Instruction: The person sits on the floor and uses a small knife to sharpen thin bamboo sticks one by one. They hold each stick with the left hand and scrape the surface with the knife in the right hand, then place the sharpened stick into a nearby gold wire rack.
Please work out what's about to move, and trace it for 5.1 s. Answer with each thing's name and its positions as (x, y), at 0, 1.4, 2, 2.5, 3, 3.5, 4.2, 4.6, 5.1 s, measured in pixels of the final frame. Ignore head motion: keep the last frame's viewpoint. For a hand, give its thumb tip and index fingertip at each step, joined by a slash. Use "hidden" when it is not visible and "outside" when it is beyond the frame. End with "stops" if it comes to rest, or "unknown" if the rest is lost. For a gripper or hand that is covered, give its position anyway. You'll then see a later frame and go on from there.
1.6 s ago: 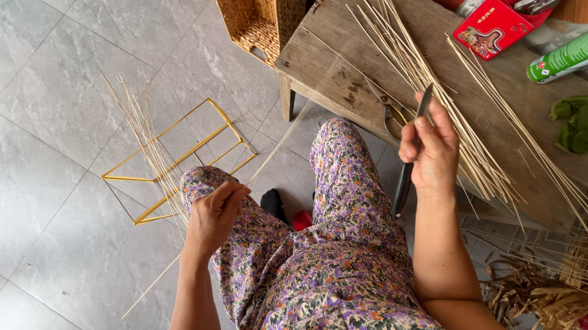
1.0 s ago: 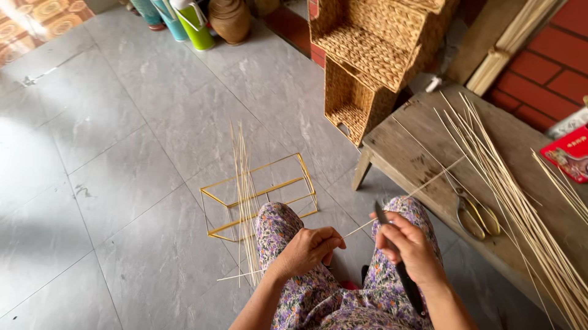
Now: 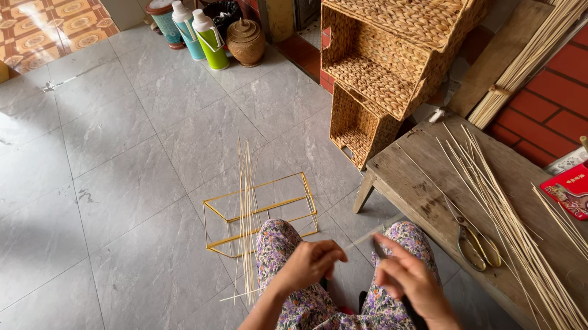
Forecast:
small black-handled knife: (395, 280) (388, 287) (441, 279) (471, 279) (393, 289) (455, 284) (388, 293) (452, 276) (412, 283)
thin bamboo stick: (338, 251) (374, 254) (340, 264) (323, 258) (350, 266) (317, 271) (370, 265) (361, 259) (383, 252)
left hand: (336, 252)/(339, 260) (352, 262)/(352, 268) (335, 263)/(335, 274) (321, 261)/(323, 267) (331, 274)/(334, 280) (307, 272)/(311, 278) (346, 274)/(349, 280) (350, 266)/(354, 271) (370, 265)/(372, 264)
right hand: (387, 265)/(378, 238) (376, 264)/(365, 249) (442, 245)/(432, 233) (482, 247)/(475, 231) (378, 268)/(368, 252) (455, 254)/(444, 239) (376, 271)/(362, 258) (452, 246)/(444, 229) (404, 251)/(396, 239)

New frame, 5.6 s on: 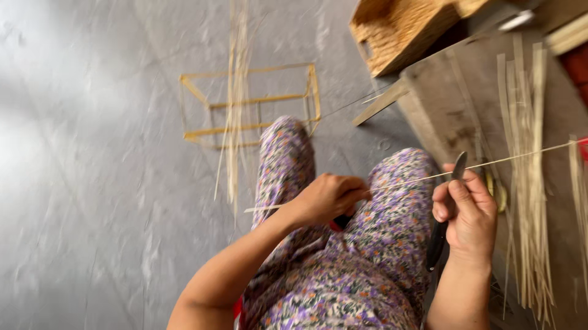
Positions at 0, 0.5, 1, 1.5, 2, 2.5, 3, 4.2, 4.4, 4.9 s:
small black-handled knife: (446, 211) (399, 216) (416, 214) (393, 221) (393, 215) (454, 221) (408, 222) (450, 220) (420, 227) (444, 222)
thin bamboo stick: (413, 182) (420, 169) (435, 161) (469, 140) (488, 137) (443, 165) (466, 174) (453, 179) (456, 166) (469, 177)
left hand: (369, 193)/(367, 195) (362, 183)/(368, 175) (356, 188)/(362, 189) (354, 183)/(360, 183) (357, 189)/(363, 189) (354, 191)/(359, 193) (360, 198)/(367, 199) stops
right hand: (455, 181)/(449, 167) (393, 188)/(383, 167) (409, 181)/(398, 170) (382, 197)/(375, 170) (384, 188)/(374, 178) (458, 191)/(457, 166) (400, 201)/(391, 185) (457, 190)/(452, 170) (417, 202)/(418, 173) (450, 191)/(444, 173)

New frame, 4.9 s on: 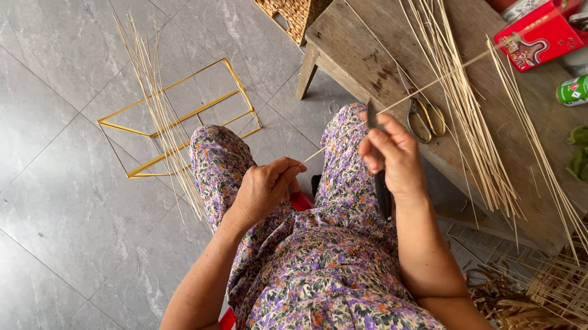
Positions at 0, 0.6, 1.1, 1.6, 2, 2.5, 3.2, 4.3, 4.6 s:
small black-handled knife: (378, 160) (356, 171) (334, 184) (345, 174) (334, 183) (355, 162) (515, 192) (479, 166) (481, 155)
thin bamboo stick: (381, 112) (373, 107) (361, 91) (367, 94) (367, 88) (371, 86) (492, 85) hidden hidden
thin bamboo stick: (409, 79) (409, 79) (409, 79) (409, 79) (409, 79) (409, 79) (409, 79) (427, 98) (464, 130)
left hand: (297, 169)/(303, 170) (294, 173)/(300, 181) (295, 174)/(301, 177) (291, 182)/(298, 181) (290, 177)/(296, 178) (313, 191)/(320, 192) (297, 182)/(303, 177) (292, 178)/(298, 175) (294, 176)/(300, 173)
right hand: (372, 131)/(363, 116) (344, 150)/(333, 141) (319, 175)/(305, 155) (327, 156)/(315, 152) (319, 168)/(307, 151) (330, 154)/(327, 144) (492, 160)/(491, 162) (450, 133)/(454, 137) (457, 130)/(455, 130)

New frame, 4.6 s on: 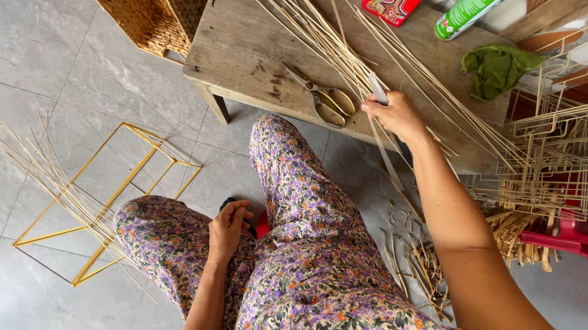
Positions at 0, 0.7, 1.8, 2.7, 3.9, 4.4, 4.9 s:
small black-handled knife: (392, 119) (282, 187) (272, 206) (305, 171) (322, 101) (281, 169) (293, 143)
thin bamboo stick: (366, 105) (250, 177) (250, 152) (237, 200) (228, 171) (225, 176) (242, 173)
left hand: (242, 208)/(247, 202) (243, 199)/(251, 189) (225, 211)/(233, 206) (226, 217)/(232, 212) (215, 192)/(223, 187) (221, 189)/(229, 183) (235, 189)/(242, 183)
right hand: (363, 105)/(363, 106) (250, 179)/(253, 183) (248, 194)/(237, 195) (287, 147)/(276, 141) (322, 86)/(311, 80) (264, 157)/(250, 150) (284, 137)/(269, 128)

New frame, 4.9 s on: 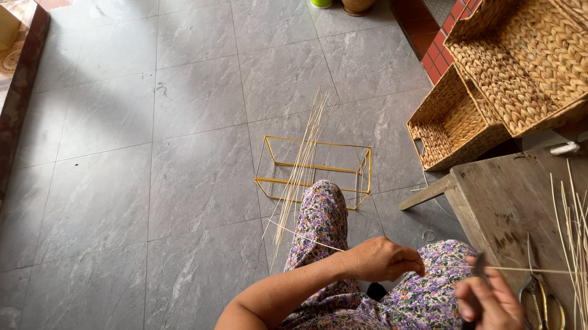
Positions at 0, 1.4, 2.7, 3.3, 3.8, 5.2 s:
small black-handled knife: (477, 298) (571, 318) (456, 306) (522, 306) (449, 300) (539, 313)
thin bamboo stick: (427, 266) (421, 265) (430, 259) (376, 255) (406, 266) (376, 257)
left hand: (420, 269)/(424, 272) (407, 257)/(409, 260) (422, 260)/(426, 263) (400, 258)/(400, 264) (421, 268)/(421, 272) (406, 262)/(406, 266)
right hand: (476, 284)/(468, 265) (575, 318)/(575, 291) (456, 290)/(449, 263) (532, 294)/(527, 269) (448, 283)/(437, 265) (551, 302)/(547, 280)

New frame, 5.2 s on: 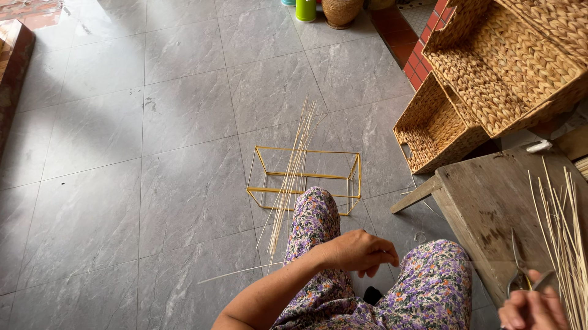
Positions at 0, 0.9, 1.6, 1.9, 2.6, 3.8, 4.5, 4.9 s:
small black-handled knife: (526, 304) (428, 297) (445, 300) (481, 298) (514, 305) (431, 296) (481, 297) (434, 298)
thin bamboo stick: (367, 258) (437, 261) (439, 260) (440, 259) (447, 258) (463, 250) (471, 261) (472, 257)
left hand: (396, 262)/(397, 266) (409, 263)/(410, 263) (404, 257)/(404, 260) (402, 267)/(402, 269) (394, 255)/(394, 258) (410, 261)/(413, 261) (401, 260)/(404, 261) (408, 262)/(413, 262)
right hand: (536, 293)/(530, 272) (427, 278)/(419, 262) (447, 282)/(444, 258) (482, 279)/(480, 257) (526, 288)/(524, 273) (430, 278)/(422, 259) (487, 277)/(487, 255) (430, 280)/(420, 260)

